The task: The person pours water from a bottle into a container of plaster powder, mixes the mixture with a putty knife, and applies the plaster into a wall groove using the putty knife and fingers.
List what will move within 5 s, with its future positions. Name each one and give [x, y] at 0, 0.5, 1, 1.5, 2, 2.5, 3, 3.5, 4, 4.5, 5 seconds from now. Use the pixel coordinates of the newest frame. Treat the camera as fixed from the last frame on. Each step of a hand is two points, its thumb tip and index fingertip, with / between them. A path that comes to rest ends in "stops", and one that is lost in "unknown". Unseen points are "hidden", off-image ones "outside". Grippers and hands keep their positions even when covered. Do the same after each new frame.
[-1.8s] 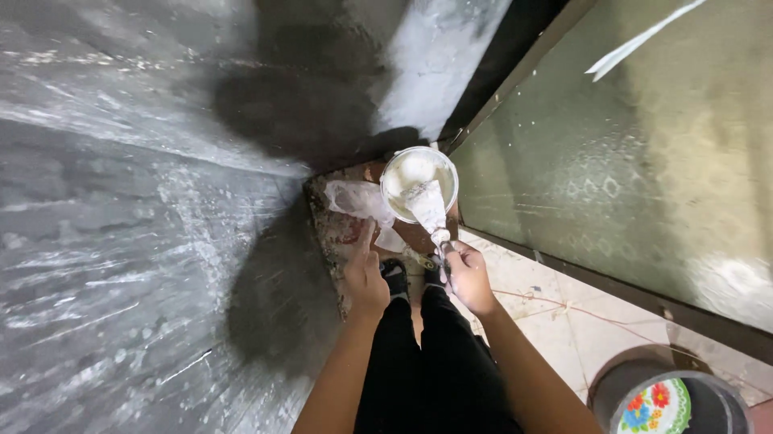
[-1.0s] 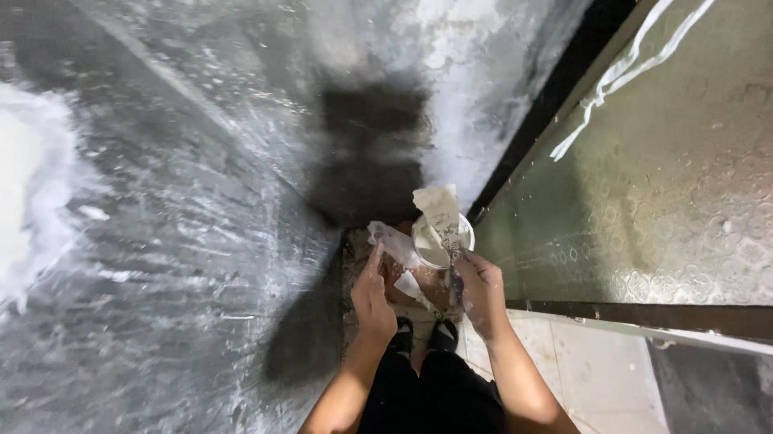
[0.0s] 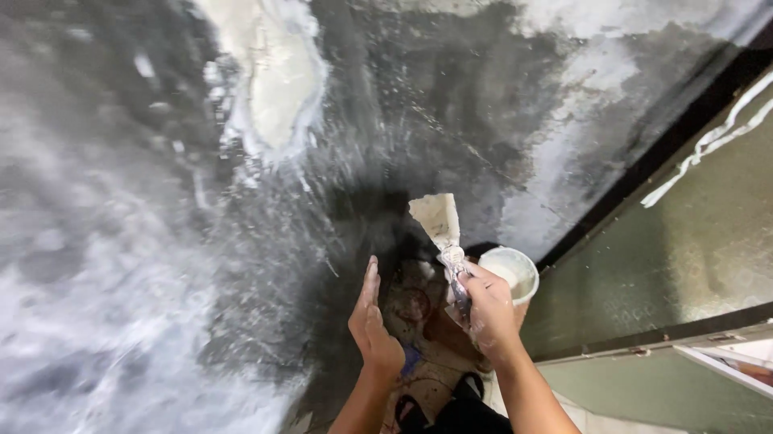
metal putty knife: [449, 251] [416, 259] [402, 194] [382, 147] [328, 156] [301, 108] outside outside outside outside outside
left hand: [367, 304]/[373, 266] [327, 348]/[326, 293] [328, 300]/[310, 248] [318, 256]/[281, 203] [252, 280]/[214, 215] [197, 260]/[167, 174] [224, 53]/outside outside outside outside outside
right hand: [463, 276]/[446, 268] [433, 283]/[419, 288] [422, 217]/[410, 229] [407, 172]/[388, 183] [366, 184]/[351, 206] [338, 140]/[309, 146] [308, 8]/[283, 48] outside outside outside outside

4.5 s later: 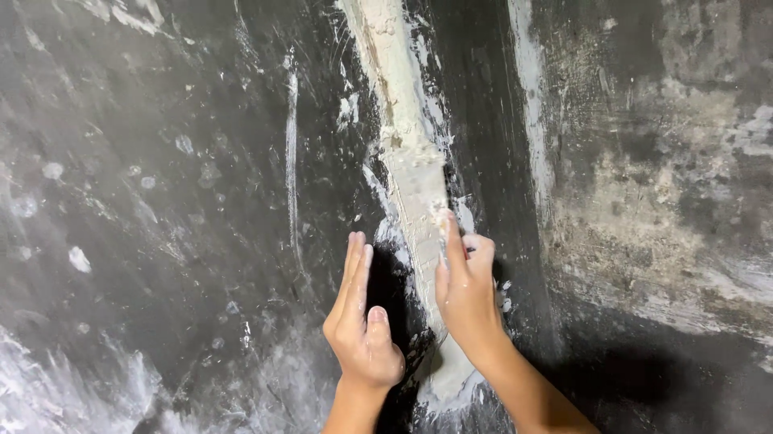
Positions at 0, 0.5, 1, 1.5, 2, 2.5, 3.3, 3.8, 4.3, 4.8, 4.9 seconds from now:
metal putty knife: [437, 215] [416, 188] [438, 218] [428, 227] [421, 206] [424, 185] [439, 196] [431, 192] [410, 211] [430, 202] [437, 211]
left hand: [373, 302]/[363, 245] [384, 298]/[375, 244] [376, 300]/[367, 247] [374, 297]/[364, 245] [385, 298]/[373, 246] [408, 266]/[389, 212] [391, 219]/[369, 172] [396, 223]/[374, 176] [389, 224]/[372, 176] stops
right hand: [443, 264]/[452, 217] [411, 238]/[424, 194] [438, 268]/[450, 222] [437, 281]/[442, 236] [424, 261]/[432, 216] [424, 229]/[435, 187] [444, 228]/[454, 195] [430, 223]/[442, 185] [420, 253]/[425, 214] [433, 244]/[439, 202] [443, 252]/[450, 210]

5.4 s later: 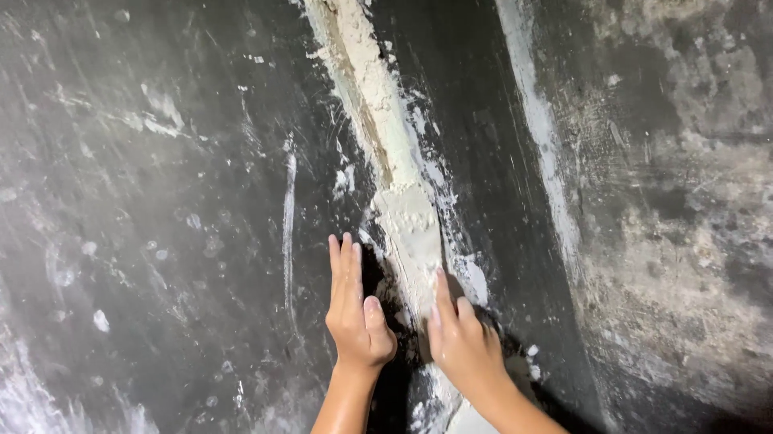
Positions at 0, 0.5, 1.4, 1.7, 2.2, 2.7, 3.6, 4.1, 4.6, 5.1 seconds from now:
metal putty knife: [431, 269] [425, 271] [415, 251] [433, 271] [426, 284] [425, 271] [422, 278] [431, 272] [439, 300] [433, 284]
right hand: [433, 315]/[440, 272] [427, 319]/[435, 272] [419, 293]/[427, 250] [437, 312]/[443, 267] [431, 320]/[435, 276] [432, 313]/[435, 267] [436, 317]/[434, 272] [444, 315]/[444, 271] [454, 343]/[452, 293] [444, 323]/[444, 279]

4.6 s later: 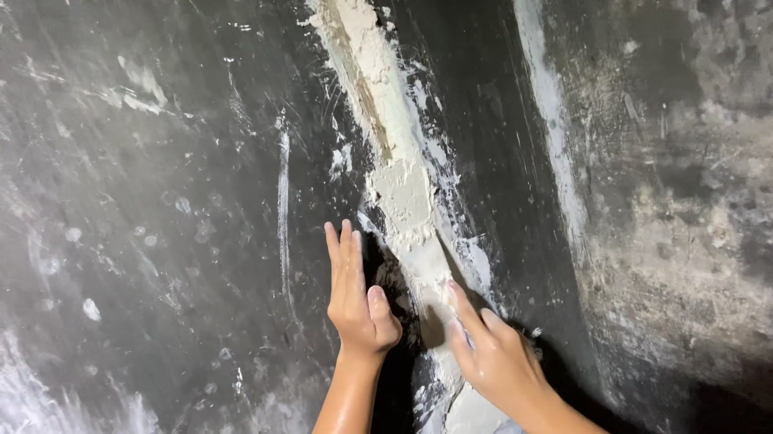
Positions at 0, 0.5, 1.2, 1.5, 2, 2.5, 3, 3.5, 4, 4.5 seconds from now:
metal putty knife: [441, 286] [434, 270] [444, 249] [434, 260] [478, 245] [463, 262] [448, 208] [453, 214] [453, 264] [451, 268]
right hand: [456, 330]/[453, 279] [445, 309]/[446, 265] [446, 285]/[453, 241] [444, 306]/[445, 255] [481, 278]/[469, 292] [475, 282]/[458, 297] [465, 221]/[449, 239] [460, 246]/[465, 216] [461, 289]/[465, 260] [455, 296]/[460, 264]

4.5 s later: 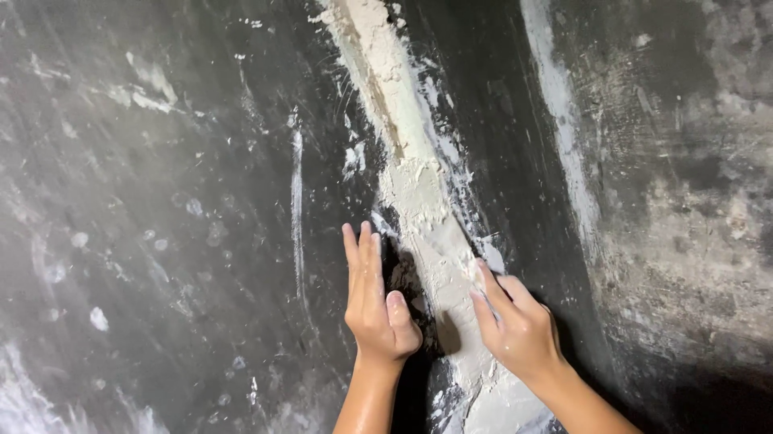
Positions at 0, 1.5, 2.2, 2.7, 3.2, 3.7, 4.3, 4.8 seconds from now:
metal putty knife: [467, 265] [471, 249] [454, 276] [459, 291] [454, 273] [440, 276] [469, 315] [446, 260]
left hand: [390, 286]/[373, 233] [397, 288]/[378, 235] [392, 289]/[376, 236] [390, 289]/[373, 235] [386, 291]/[372, 236] [376, 296]/[363, 240] [374, 298]/[362, 243] [369, 297]/[359, 242]
right hand: [473, 294]/[478, 261] [475, 277]/[482, 246] [457, 308]/[462, 274] [466, 323]/[470, 288] [460, 310]/[463, 277] [446, 312]/[452, 279] [475, 339]/[477, 308] [451, 294]/[454, 260]

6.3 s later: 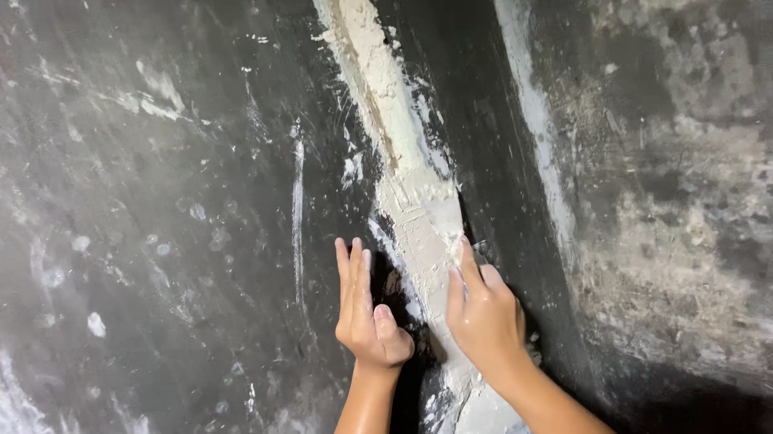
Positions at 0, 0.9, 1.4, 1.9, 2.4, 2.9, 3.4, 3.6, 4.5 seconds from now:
metal putty knife: [454, 245] [457, 285] [462, 296] [474, 300] [474, 357] outside outside outside outside
left hand: [375, 300]/[362, 248] [373, 299]/[362, 248] [378, 287]/[365, 246] [409, 333]/[394, 288] outside/[387, 397] outside outside outside outside
right hand: [453, 275]/[461, 241] [462, 317]/[470, 279] [469, 328]/[474, 294] [483, 345]/[490, 299] [489, 406]/[492, 357] outside outside outside outside

